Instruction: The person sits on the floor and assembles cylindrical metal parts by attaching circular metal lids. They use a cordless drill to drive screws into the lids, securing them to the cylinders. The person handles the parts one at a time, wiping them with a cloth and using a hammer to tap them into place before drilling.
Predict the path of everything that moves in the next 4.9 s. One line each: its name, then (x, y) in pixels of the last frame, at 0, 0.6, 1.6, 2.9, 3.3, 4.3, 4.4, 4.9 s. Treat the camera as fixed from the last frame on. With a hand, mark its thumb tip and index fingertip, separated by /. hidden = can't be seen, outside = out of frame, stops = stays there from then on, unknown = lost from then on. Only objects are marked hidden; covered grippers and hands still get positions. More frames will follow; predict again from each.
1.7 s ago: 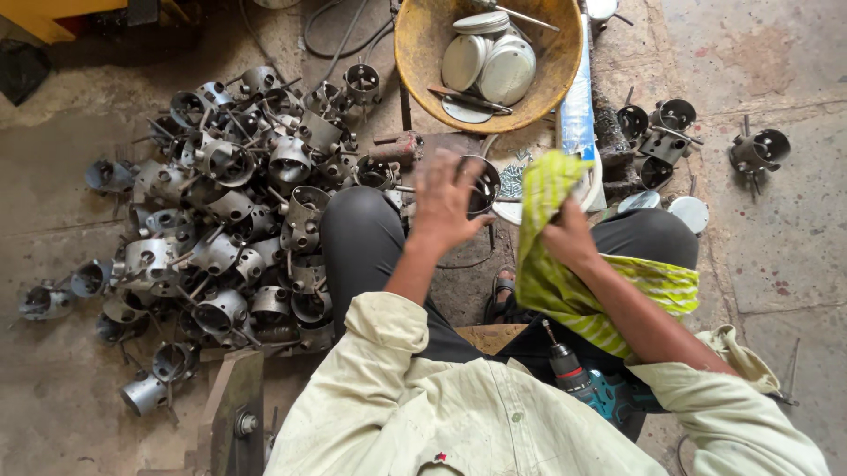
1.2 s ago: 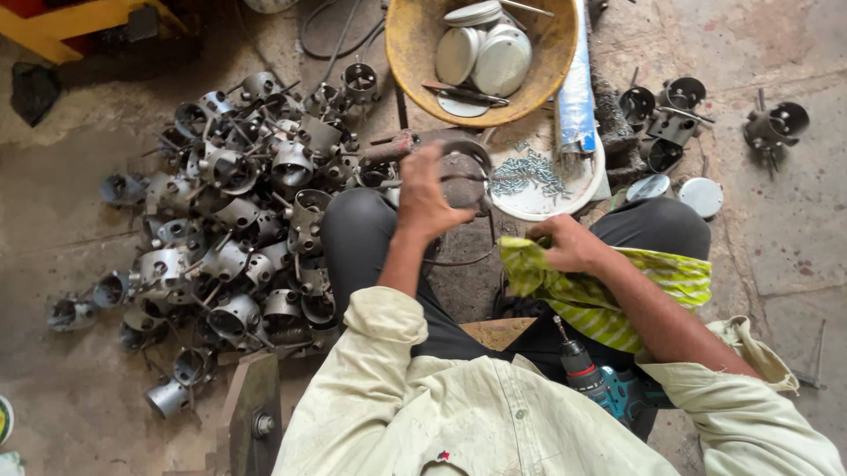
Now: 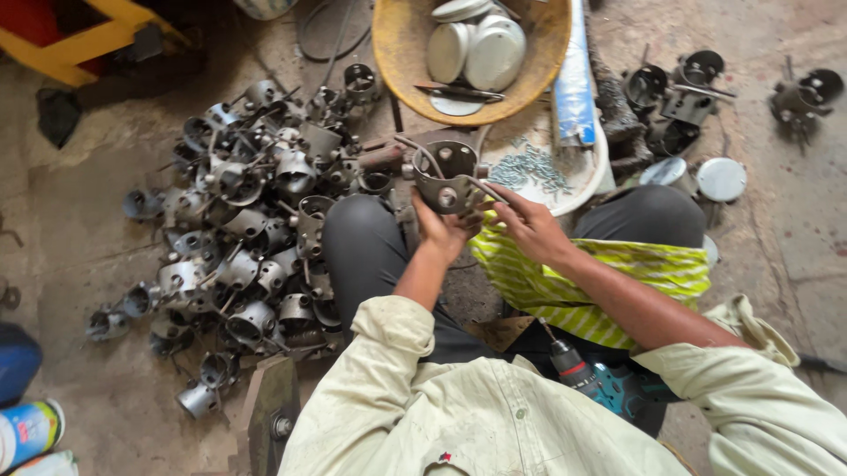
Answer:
yellow-green striped cloth: (593, 288) (593, 288) (593, 288) (582, 265) (618, 309) (587, 294) (595, 288) (588, 286)
round metal lid: (446, 53) (446, 53) (446, 53) (452, 82) (515, 230) (521, 220) (517, 216) (492, 194)
left hand: (409, 193)/(469, 187) (455, 213)/(457, 187) (486, 82)/(461, 30) (471, 123)/(423, 36) (524, 225)/(502, 193) (501, 201)/(512, 194) (495, 200)/(513, 192) (466, 182)/(489, 176)
right hand: (497, 209)/(489, 184) (499, 209)/(502, 177) (518, 276)/(512, 255) (538, 207)/(538, 210) (530, 204)/(537, 192) (541, 189)/(541, 182) (502, 223)/(496, 199) (478, 267)/(472, 216)

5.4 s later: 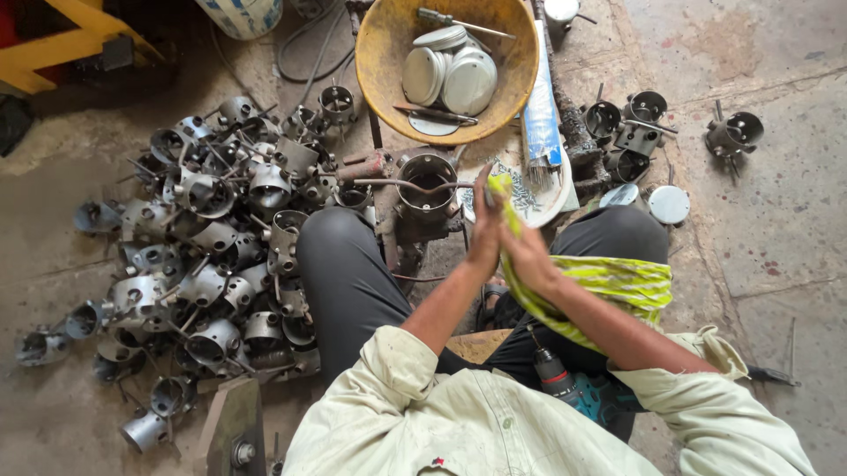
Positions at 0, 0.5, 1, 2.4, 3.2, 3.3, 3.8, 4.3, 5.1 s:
yellow-green striped cloth: (582, 280) (580, 280) (579, 294) (539, 281) stops
round metal lid: (490, 205) (456, 200) (421, 195) (432, 172) (426, 171) stops
teal cordless drill: (582, 394) (582, 394) (582, 394) (582, 394) (582, 394) (582, 394) (598, 369) (617, 390) (498, 275)
left hand: (489, 194)/(482, 168) (458, 188)/(495, 171) (393, 169)/(401, 165) (433, 212)/(448, 149) (427, 211)/(428, 137) (426, 205)/(424, 134) (513, 340)/(509, 334) (585, 387)/(568, 338) (478, 259)/(474, 223)
right hand: (499, 225)/(501, 186) (481, 238)/(475, 197) (512, 244)/(514, 251) (507, 204)/(504, 200) (554, 289)/(545, 280) (560, 304)/(549, 295) (533, 365)/(565, 346) (593, 283)/(596, 261) (502, 186)/(493, 187)

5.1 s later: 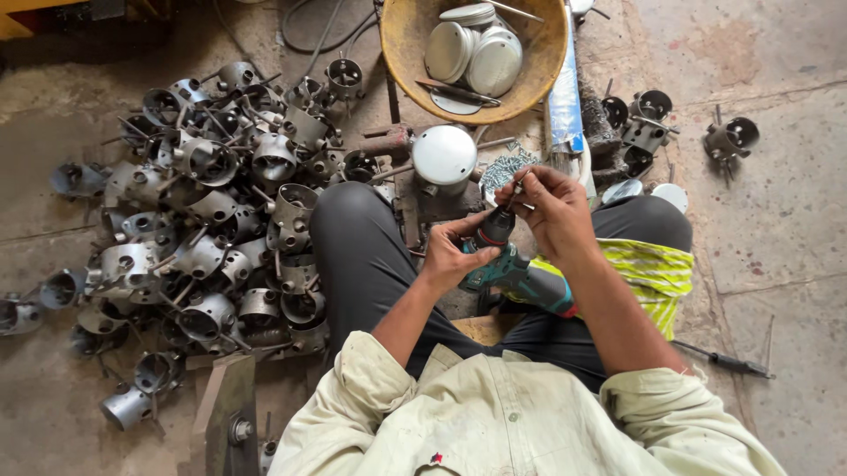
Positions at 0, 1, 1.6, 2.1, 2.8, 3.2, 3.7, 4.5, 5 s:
round metal lid: (445, 155) (445, 155) (445, 155) (445, 155) (453, 161) (452, 160) (454, 164) (461, 174) (455, 173)
teal cordless drill: (511, 267) (501, 248) (502, 252) (486, 243) (563, 228) (569, 224) (548, 228) (514, 193) (513, 166)
small silver screw: (519, 189) (507, 174) (504, 182) (506, 172) (509, 160) (509, 170) (483, 182) (468, 154) (462, 145)
left hand: (497, 251)/(494, 214) (487, 237)/(482, 198) (486, 244)/(479, 206) (481, 235)/(466, 200) (469, 197)/(432, 126) (453, 203)/(444, 128) (452, 210)/(433, 137) (459, 216)/(446, 146) (458, 214)/(438, 147)
right hand: (531, 177)/(520, 177) (518, 159)/(510, 163) (513, 171)/(502, 174) (491, 226)/(486, 187) (538, 256)/(565, 214) (539, 261)/(569, 209) (524, 261)/(544, 227) (499, 230)/(523, 189) (509, 206)/(518, 161)

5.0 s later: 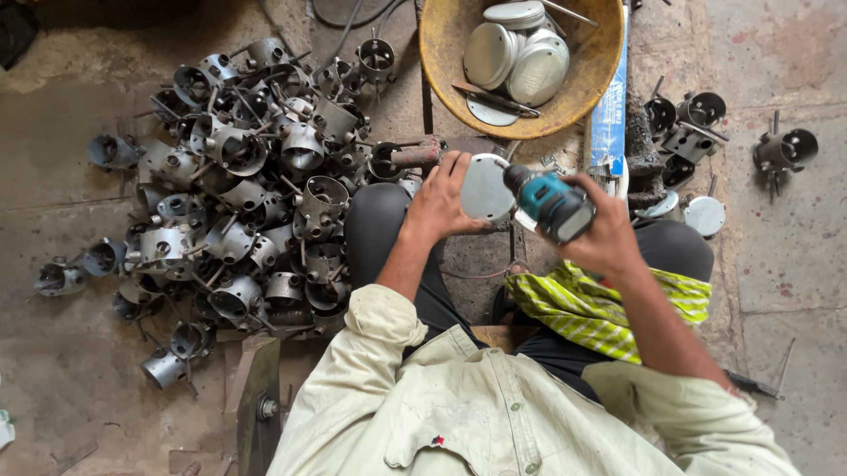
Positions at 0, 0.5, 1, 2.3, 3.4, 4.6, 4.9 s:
round metal lid: (484, 186) (484, 191) (480, 192) (479, 177) (480, 174) (499, 176) (499, 176)
teal cordless drill: (553, 208) (548, 220) (539, 211) (520, 149) (497, 107) (710, 205) (730, 258)
small silver screw: (496, 161) (484, 169) (477, 168) hidden hidden hidden hidden
left hand: (482, 225)/(468, 154) (482, 230)/(470, 158) (481, 232)/(468, 157) (482, 217)/(460, 147) (484, 212)/(458, 145) (541, 243)/(556, 218) (548, 238)/(557, 219)
right hand: (539, 233)/(555, 186) (543, 245)/(552, 196) (535, 234)/(539, 188) (530, 184)/(523, 121) (512, 145)/(509, 98) (751, 210)/(699, 186) (769, 266)/(717, 249)

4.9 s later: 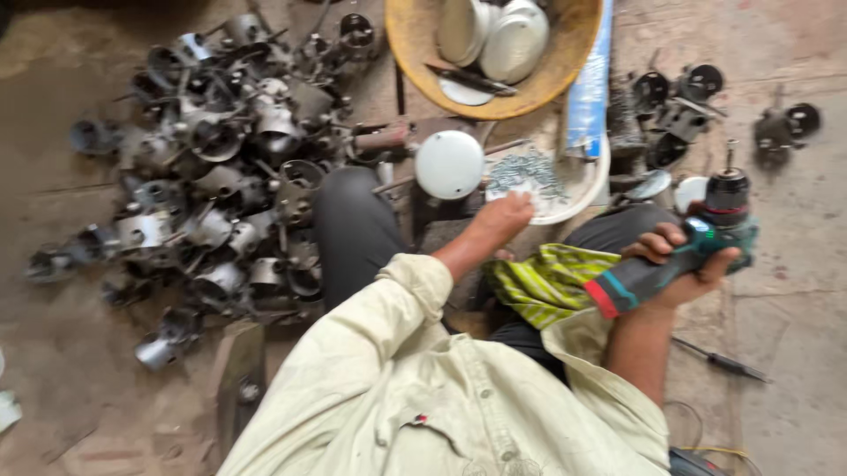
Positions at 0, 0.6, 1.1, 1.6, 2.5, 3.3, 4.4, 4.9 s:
round metal lid: (449, 164) (449, 164) (449, 164) (449, 164) (456, 173) (459, 167) (466, 170) (465, 174)
teal cordless drill: (691, 246) (637, 234) (582, 281) (557, 283) (554, 275) (528, 279) (516, 264) (519, 257)
small silver screw: hidden hidden (526, 206) (508, 206) (490, 203) (480, 206) (469, 203) (468, 207)
left hand: (516, 231)/(525, 211) (526, 206)/(525, 199) (502, 193)/(514, 194) (499, 195)/(506, 199) (457, 194)/(432, 146) (458, 211)/(430, 138) (461, 214)/(442, 146) (460, 217)/(441, 149)
right hand: (730, 253)/(678, 237) (648, 238)/(620, 213) (554, 297)/(543, 283) (529, 295)/(527, 278) (526, 291)/(554, 257) (513, 299)/(532, 255) (509, 287)/(520, 241) (511, 281)/(520, 236)

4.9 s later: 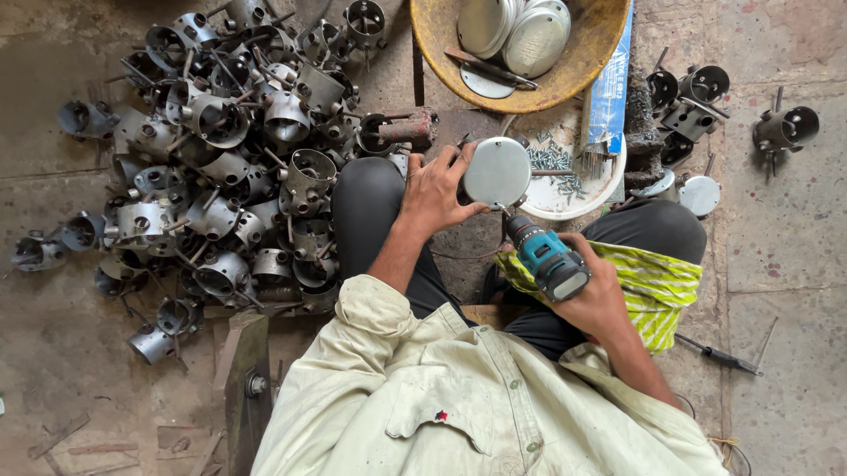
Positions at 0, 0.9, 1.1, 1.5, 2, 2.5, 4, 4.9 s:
round metal lid: (498, 172) (486, 152) (485, 153) (483, 154) (485, 155) (486, 155) (483, 153) (492, 148)
teal cordless drill: (549, 262) (531, 152) (534, 153) (523, 156) (523, 159) (518, 161) (555, 108) (573, 124)
left hand: (485, 214)/(472, 143) (482, 195)/(458, 126) (481, 198)/(455, 127) (481, 198)/(455, 126) (479, 200)/(456, 127) (479, 197)/(456, 126) (482, 194)/(463, 117) (479, 182)/(462, 123)
right hand: (539, 286)/(552, 240) (560, 182)/(537, 150) (563, 183)/(531, 149) (554, 179)/(506, 139) (550, 176)/(508, 143) (550, 179)/(504, 147) (563, 147)/(553, 105) (547, 156)/(554, 122)

